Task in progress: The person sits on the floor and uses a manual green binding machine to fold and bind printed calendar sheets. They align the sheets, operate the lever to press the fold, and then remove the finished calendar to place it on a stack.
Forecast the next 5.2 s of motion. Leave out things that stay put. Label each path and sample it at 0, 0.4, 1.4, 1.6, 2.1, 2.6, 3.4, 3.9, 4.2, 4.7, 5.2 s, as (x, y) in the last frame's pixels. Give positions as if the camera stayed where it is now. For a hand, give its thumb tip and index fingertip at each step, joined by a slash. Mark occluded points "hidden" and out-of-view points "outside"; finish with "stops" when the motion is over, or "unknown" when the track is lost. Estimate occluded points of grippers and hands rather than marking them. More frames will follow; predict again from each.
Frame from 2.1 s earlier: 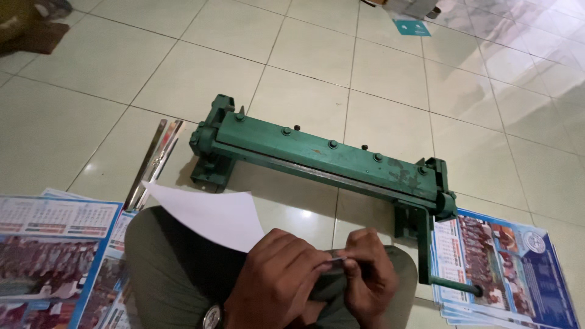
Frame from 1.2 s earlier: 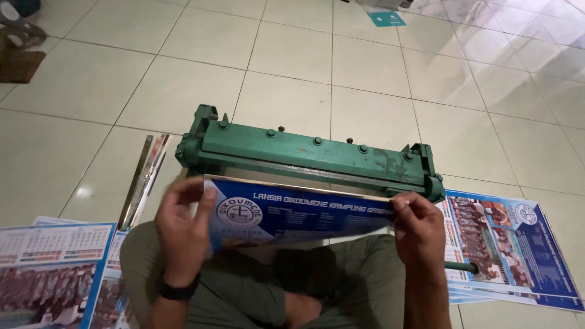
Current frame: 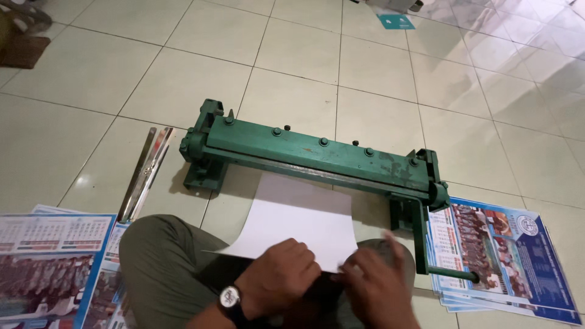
blue printed calendar with metal-bound edge: (297, 228) (299, 223) (297, 224) (296, 223) (293, 222) (294, 228) (299, 225) (295, 226) (293, 227) (289, 223) (285, 224)
left hand: (312, 265)/(304, 273) (301, 248)/(291, 256) (284, 246)/(280, 257) (278, 251)/(277, 262) (289, 251)/(286, 259) (288, 259)/(285, 272) (298, 251)/(286, 261) (295, 249)/(288, 256) (286, 247)/(281, 252) (269, 226)/(273, 227) (265, 221)/(265, 224)
right hand: (342, 270)/(347, 268) (342, 264)/(351, 270) (321, 258)/(336, 268) (311, 262)/(324, 263) (317, 258)/(323, 265) (315, 261)/(326, 272) (335, 266)/(343, 266) (344, 264)/(351, 257) (350, 264)/(359, 264) (350, 252)/(363, 254) (355, 257)/(366, 264)

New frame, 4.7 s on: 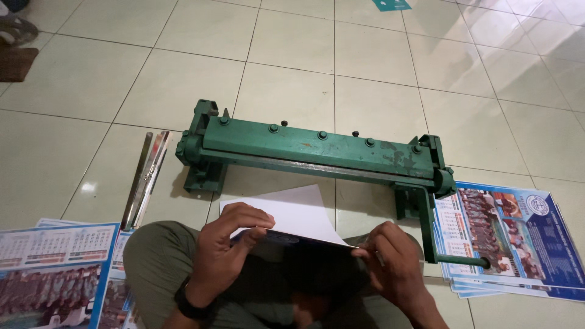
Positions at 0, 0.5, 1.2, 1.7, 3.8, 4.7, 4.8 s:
blue printed calendar with metal-bound edge: (288, 224) (284, 225) (291, 223) (301, 226) (387, 190) (535, 241) (519, 232)
left hand: (266, 230)/(271, 230) (261, 226)/(262, 228) (277, 249)/(279, 253) (270, 256)/(282, 257) unknown
right hand: (353, 249)/(367, 250) (359, 253)/(371, 259) (321, 256)/(333, 257) (349, 262)/(362, 270) (501, 251)/(504, 246) (570, 264)/(583, 268) (537, 262)/(550, 267)

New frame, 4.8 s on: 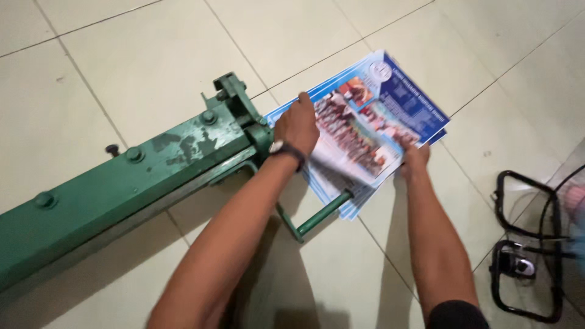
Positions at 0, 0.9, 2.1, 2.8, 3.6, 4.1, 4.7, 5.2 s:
left hand: (310, 118)/(304, 106) outside outside outside unknown
right hand: (398, 132)/(408, 130) outside outside outside outside outside outside outside

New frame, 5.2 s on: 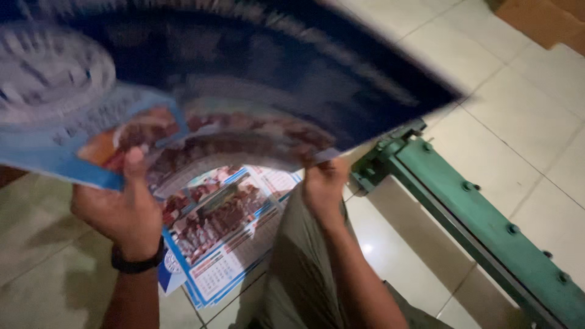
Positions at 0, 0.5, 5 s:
blue printed calendar sheets: (229, 110) (584, 222) (375, 312)
left hand: (136, 151)/(124, 143) (460, 184)/(455, 180) (433, 209)/(434, 208)
right hand: (306, 153)/(300, 141) outside outside

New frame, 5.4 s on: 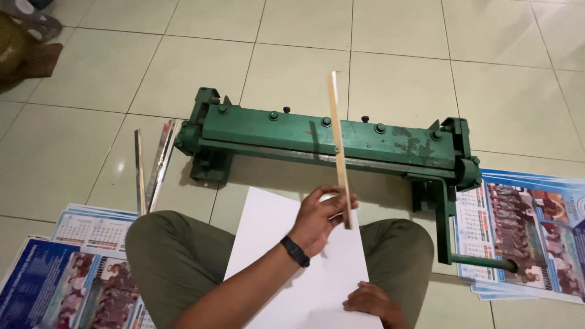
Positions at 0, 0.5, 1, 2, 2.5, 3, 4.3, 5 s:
blue printed calendar sheets: (297, 270) (296, 268) (296, 266) (302, 266) (303, 265) (295, 272) (305, 164) (322, 172)
thin metal binding strip: (340, 151) (317, 174) (315, 162) stops
left hand: (345, 198)/(338, 191) (359, 185)/(344, 191) (360, 167)/(365, 175) (299, 181)/(317, 160) (305, 179)/(321, 162) (266, 196)/(284, 178) (231, 171)/(231, 168) (246, 175)/(250, 173)
right hand: (358, 309)/(345, 306) (360, 318)/(347, 307) (358, 314)/(346, 309) (359, 311)/(348, 310) (361, 310)/(348, 309) (363, 292)/(356, 295) (357, 183)/(360, 187) (371, 187)/(377, 181)

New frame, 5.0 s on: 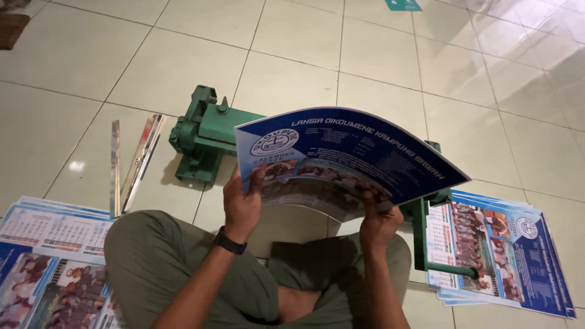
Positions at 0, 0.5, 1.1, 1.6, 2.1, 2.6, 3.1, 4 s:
blue printed calendar sheets: (329, 174) (314, 232) (321, 218) (317, 210) (314, 207) stops
left hand: (260, 169)/(263, 169) (257, 230)/(264, 225) (264, 232)/(263, 226) (272, 196)/(269, 204) (272, 192)/(269, 199) (267, 190)/(266, 196) stops
right hand: (368, 192)/(373, 187) (380, 250)/(367, 231) (374, 226)/(371, 220) (366, 211)/(366, 211) (365, 211)/(364, 212) (362, 209)/(362, 210) stops

